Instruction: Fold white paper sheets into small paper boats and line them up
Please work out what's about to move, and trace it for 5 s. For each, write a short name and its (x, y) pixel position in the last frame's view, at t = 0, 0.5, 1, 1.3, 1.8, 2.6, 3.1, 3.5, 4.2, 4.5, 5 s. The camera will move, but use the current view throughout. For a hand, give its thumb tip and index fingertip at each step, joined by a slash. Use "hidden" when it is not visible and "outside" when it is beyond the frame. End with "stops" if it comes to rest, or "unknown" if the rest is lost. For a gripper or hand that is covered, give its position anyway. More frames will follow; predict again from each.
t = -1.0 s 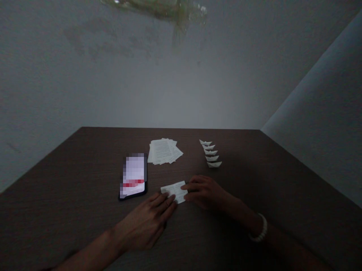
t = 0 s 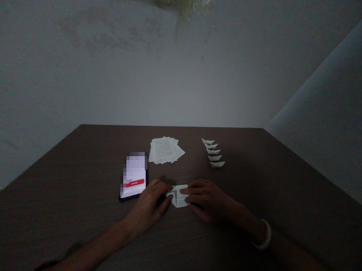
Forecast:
left hand: (170, 196)/(173, 192) (168, 204)/(170, 214) (172, 195)/(176, 195) stops
right hand: (192, 206)/(188, 206) (184, 202)/(182, 201) (181, 204)/(181, 200) (182, 203)/(181, 201) (182, 204)/(181, 201) (182, 205)/(180, 202) (182, 206)/(176, 199) (182, 206)/(176, 197) (184, 210)/(177, 205) (185, 212)/(178, 208) (184, 212)/(177, 208)

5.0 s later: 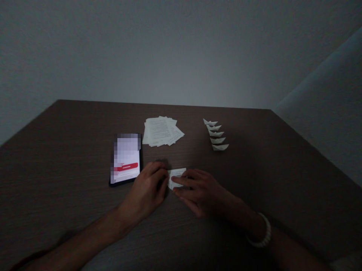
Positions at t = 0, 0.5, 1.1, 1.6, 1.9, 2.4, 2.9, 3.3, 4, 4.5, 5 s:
left hand: (167, 178)/(171, 178) (165, 184)/(172, 180) (162, 201)/(175, 195) (161, 196)/(166, 193) (160, 196)/(162, 192) (162, 200)/(174, 191) (162, 200)/(175, 190) (160, 200)/(177, 190) (162, 203)/(176, 192) (161, 205)/(174, 194) (158, 201)/(177, 190)
right hand: (181, 197)/(174, 194) (181, 198)/(174, 193) (184, 198)/(174, 193) (185, 198)/(175, 193) (185, 198)/(175, 194) (185, 198)/(174, 193) (192, 191)/(183, 184) (184, 188)/(182, 185) (181, 183)/(182, 182) (177, 179)/(179, 177) (176, 178)/(178, 176)

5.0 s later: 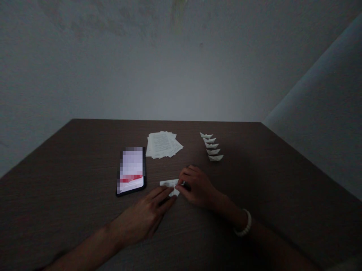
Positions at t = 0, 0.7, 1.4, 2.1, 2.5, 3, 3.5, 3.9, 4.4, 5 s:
right hand: (177, 187)/(179, 186) (177, 186)/(179, 184) (180, 185)/(182, 184) (181, 186)/(182, 183) (180, 185)/(183, 184) (177, 187)/(181, 186) (178, 186)/(180, 185) (191, 192)/(187, 193) (191, 214)/(186, 211) (189, 210)/(186, 209)

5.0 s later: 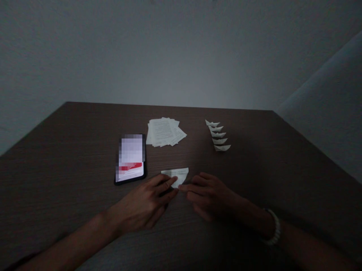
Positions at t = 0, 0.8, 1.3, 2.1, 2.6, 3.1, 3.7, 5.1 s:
left hand: (169, 202)/(181, 193) (166, 204)/(181, 194) (167, 203)/(181, 194) (166, 203)/(181, 193) (169, 197)/(177, 194) (173, 185)/(173, 177) (172, 185)/(174, 177) (171, 175)/(170, 179)
right hand: (191, 201)/(188, 200) (195, 203)/(187, 199) (197, 194)/(184, 183) (201, 185)/(187, 177) (181, 181)/(181, 169) (179, 182)/(181, 171) (179, 182)/(178, 170) (178, 176)/(176, 174)

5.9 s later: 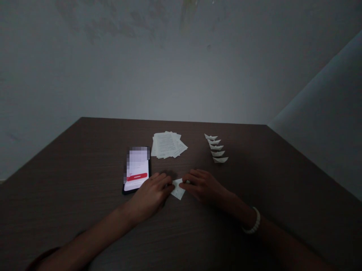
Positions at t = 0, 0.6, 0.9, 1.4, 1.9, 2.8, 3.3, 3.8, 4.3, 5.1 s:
left hand: (169, 190)/(175, 190) (174, 195)/(177, 191) (173, 194)/(176, 192) (173, 194)/(175, 192) (173, 194)/(178, 189) (171, 193)/(176, 188) (173, 198)/(180, 192) (171, 198)/(180, 187) (166, 200)/(168, 198) (167, 200)/(168, 196)
right hand: (186, 187)/(181, 187) (191, 190)/(184, 186) (190, 197)/(182, 196) (189, 199)/(183, 197) (199, 196)/(192, 193) (193, 203)/(184, 199) (194, 202)/(185, 201) (193, 202)/(186, 202) (192, 200)/(182, 196) (200, 203)/(188, 189)

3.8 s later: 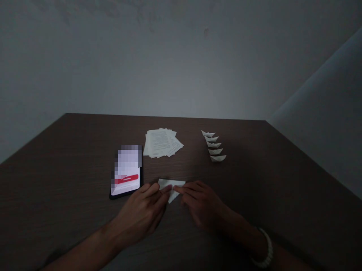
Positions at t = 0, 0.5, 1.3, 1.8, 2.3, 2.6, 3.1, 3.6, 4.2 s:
left hand: (165, 202)/(175, 190) (159, 205)/(161, 202) (160, 205)/(162, 199) (165, 193)/(163, 194) (164, 194)/(160, 193) (159, 194)/(159, 194) (160, 195)/(161, 190) (160, 195)/(163, 192) (160, 195)/(166, 186)
right hand: (189, 205)/(181, 206) (188, 203)/(177, 199) (197, 206)/(184, 191) (177, 194)/(180, 190) (174, 195)/(177, 188) stops

